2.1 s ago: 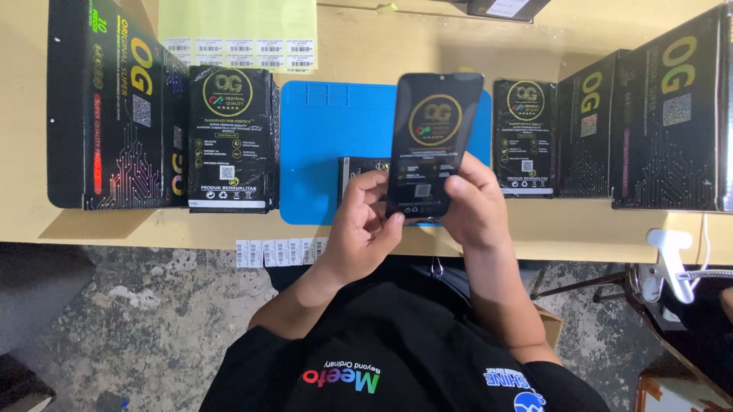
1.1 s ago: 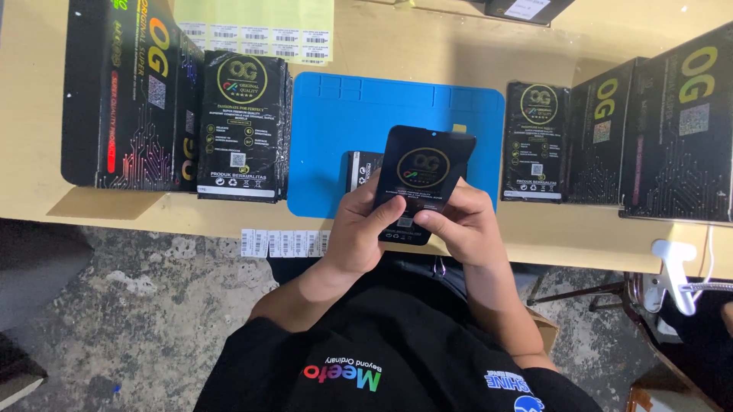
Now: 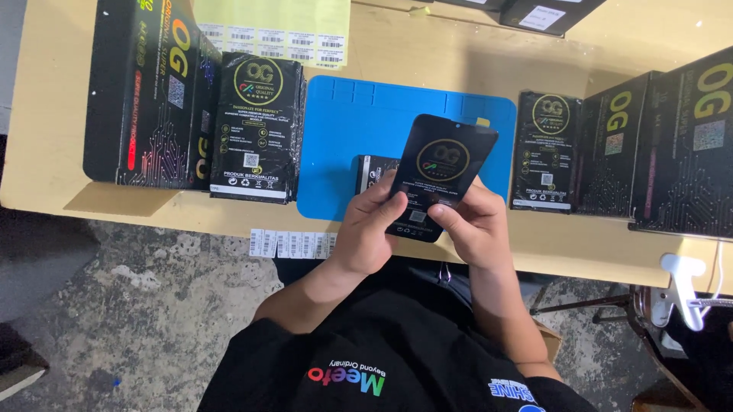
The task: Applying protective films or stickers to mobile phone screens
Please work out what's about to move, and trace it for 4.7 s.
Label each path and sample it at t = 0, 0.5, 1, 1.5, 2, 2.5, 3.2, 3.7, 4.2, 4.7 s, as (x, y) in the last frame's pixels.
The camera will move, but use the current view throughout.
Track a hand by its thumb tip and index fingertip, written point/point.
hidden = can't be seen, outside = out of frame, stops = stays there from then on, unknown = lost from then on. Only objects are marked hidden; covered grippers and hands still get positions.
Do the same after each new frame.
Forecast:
phone screen with printed film: (438, 176) (446, 177) (455, 190) (447, 187) (448, 186) (433, 218) (415, 225) (418, 223) (424, 216) (461, 167)
left hand: (400, 194)/(420, 175) (422, 217)/(433, 185) (426, 230)/(441, 201) (422, 224)/(435, 196) (423, 225)/(434, 199) (416, 217)/(413, 162) (400, 205)/(408, 173) (389, 192)/(402, 168) (367, 179)/(410, 159) (449, 234)/(448, 175)
right hand: (428, 207)/(428, 188) (441, 205)/(442, 181) (472, 198)/(456, 185) (464, 185)/(452, 167) (512, 175)/(455, 152) (443, 222)/(433, 191) (431, 227)/(419, 206) (432, 225)/(421, 202) (439, 218)/(429, 189) (459, 184)/(483, 139)

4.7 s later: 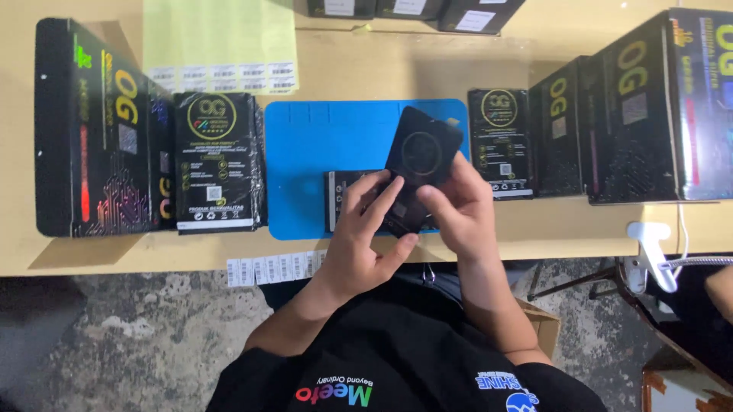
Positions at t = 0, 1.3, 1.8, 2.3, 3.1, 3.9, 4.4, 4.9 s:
phone screen with printed film: (417, 169) (248, 158) (254, 156) (264, 160) (412, 188) (416, 192) stops
white barcode sticker: hidden (334, 256) (334, 255) (362, 239) (405, 191) (407, 198) stops
left hand: (415, 236)/(404, 179) (282, 232)/(226, 161) (281, 235)/(235, 161) (284, 241)/(241, 166) (396, 250)/(388, 188) (400, 249)/(390, 186) (401, 248)/(392, 188) (401, 249)/(396, 186)
right hand: (419, 186)/(434, 140) (363, 305)/(340, 265) (364, 292)/(336, 268) (404, 287)/(368, 256) (393, 188)/(425, 198) (390, 198)/(427, 214) (391, 198)/(426, 211) (397, 202)/(443, 202)

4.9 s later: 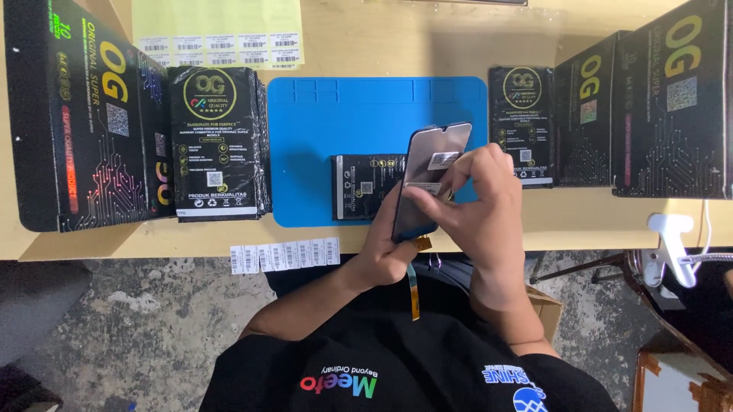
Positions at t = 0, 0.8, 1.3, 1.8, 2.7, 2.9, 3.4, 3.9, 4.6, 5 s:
phone screen with printed film: (429, 181) (432, 186) (423, 182) (422, 180) (409, 167) (410, 166) (412, 164) (456, 172) (506, 158) (528, 156)
white barcode sticker: (423, 188) (422, 188) (410, 185) (411, 180) (397, 169) (398, 168) (402, 166) hidden hidden hidden
left hand: (410, 238)/(407, 173) (412, 245)/(411, 179) (407, 248)/(396, 181) (407, 251)/(398, 178) (390, 221)/(388, 159) (390, 222)/(391, 158) (407, 226)/(394, 161) (426, 225)/(446, 178) (411, 225)/(401, 160) (388, 229)/(381, 157)
right hand: (409, 191)/(459, 192) (399, 191)/(480, 163) (430, 172)/(513, 145) (428, 187)/(499, 158) (474, 315)/(448, 280) (471, 305)/(446, 271) (456, 277)/(452, 253) (442, 235)/(456, 183) (497, 181)/(498, 174) (523, 180)/(526, 167)

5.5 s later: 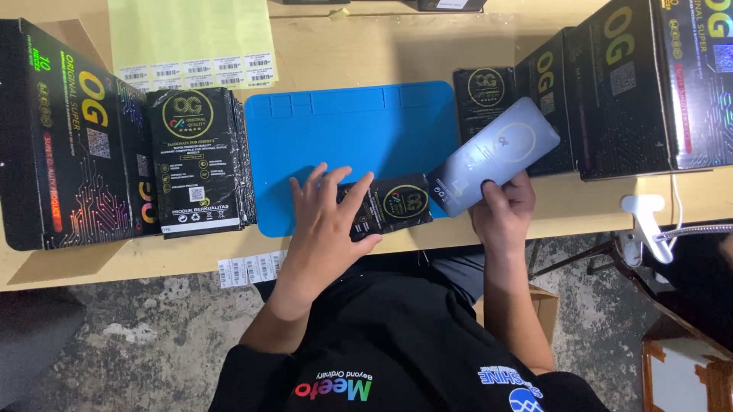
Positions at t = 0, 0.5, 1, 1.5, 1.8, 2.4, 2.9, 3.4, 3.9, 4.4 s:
phone screen with printed film: (494, 157) (455, 158) hidden hidden hidden hidden hidden hidden hidden hidden
black OG bubble pouch: (376, 207) (388, 192) (400, 196) (415, 170) (477, 131) (488, 128) stops
black OG bubble pouch: (194, 160) (194, 160) (194, 160) (194, 160) (194, 160) (194, 160) (194, 160) (194, 160) (205, 167) (259, 201)
left hand: (377, 237)/(371, 173) (392, 232)/(366, 160) (403, 236)/(360, 166) (435, 244)/(371, 169) (478, 236)/(477, 164) (483, 215)/(490, 170) (479, 264)/(499, 199) (334, 290)/(338, 256) (230, 247)/(212, 220) (224, 254)/(223, 243)
right hand: (489, 182)/(494, 168) (455, 195)/(446, 164) (436, 250)/(463, 162) (426, 221)/(420, 201) (505, 178)/(508, 159) (489, 201)/(495, 165) (473, 197)/(495, 159) (405, 206)/(402, 182) (365, 223)/(359, 224) (369, 227)/(363, 224)

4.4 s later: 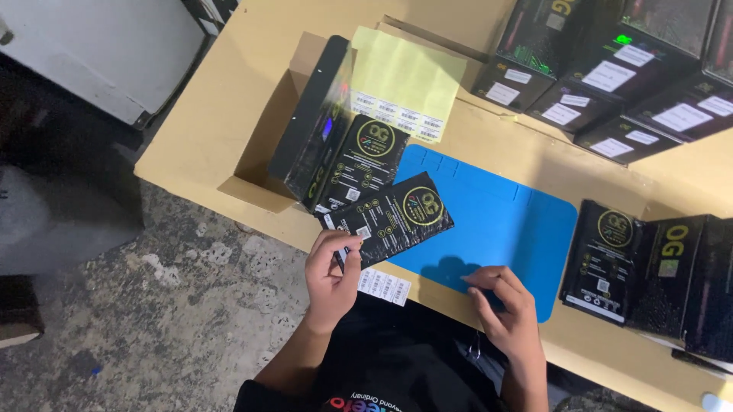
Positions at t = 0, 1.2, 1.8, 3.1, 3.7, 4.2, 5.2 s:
black OG bubble pouch: (387, 221) (494, 294) (475, 259) (504, 263) stops
phone screen with printed film: hidden (564, 321) (604, 290) (536, 219) (517, 200) (517, 205) (499, 194)
left hand: (356, 247)/(362, 239) (462, 307)/(500, 269) (457, 285)/(467, 235) (498, 310)/(525, 246) (495, 279)/(522, 225) (497, 290)/(518, 227) (497, 274)/(512, 220)
right hand: (470, 289)/(465, 283) (540, 327)/(544, 336) (639, 328)/(627, 313) (641, 317)/(610, 314) (542, 355)/(509, 295) (538, 354)/(499, 305) (513, 307)/(506, 286)

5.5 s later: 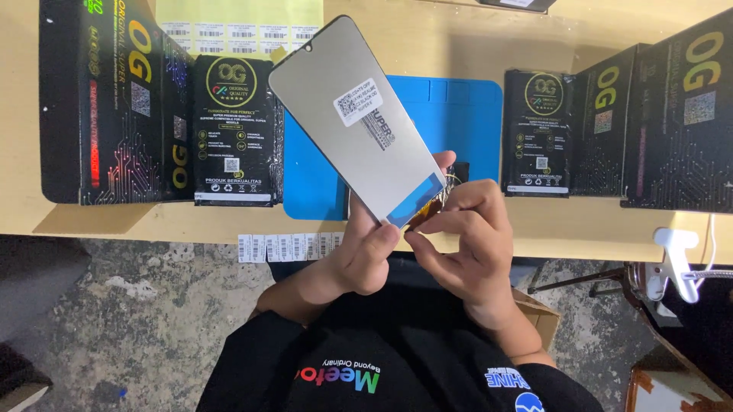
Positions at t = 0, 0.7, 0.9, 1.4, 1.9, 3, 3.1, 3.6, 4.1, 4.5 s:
phone screen with printed film: (361, 124) (367, 137) (365, 137) (373, 137) (357, 118) (379, 106) (378, 108) (400, 135) (404, 148) (405, 149)
left hand: (397, 231)/(382, 134) (407, 242)/(412, 154) (405, 241)/(409, 148) (414, 241)/(432, 160) (390, 209)/(398, 133) (385, 196)/(407, 129) (386, 197)/(405, 130) (402, 207)/(417, 151) (398, 210)/(412, 171) (407, 216)/(415, 175)
right hand: (406, 230)/(422, 222) (416, 225)/(432, 222) (409, 234)/(431, 226) (419, 226)/(432, 218) (404, 233)/(416, 217) (410, 299)/(386, 287) (421, 314)/(393, 301) (423, 283)/(415, 246) (414, 237)/(407, 214) (418, 234)/(412, 217)

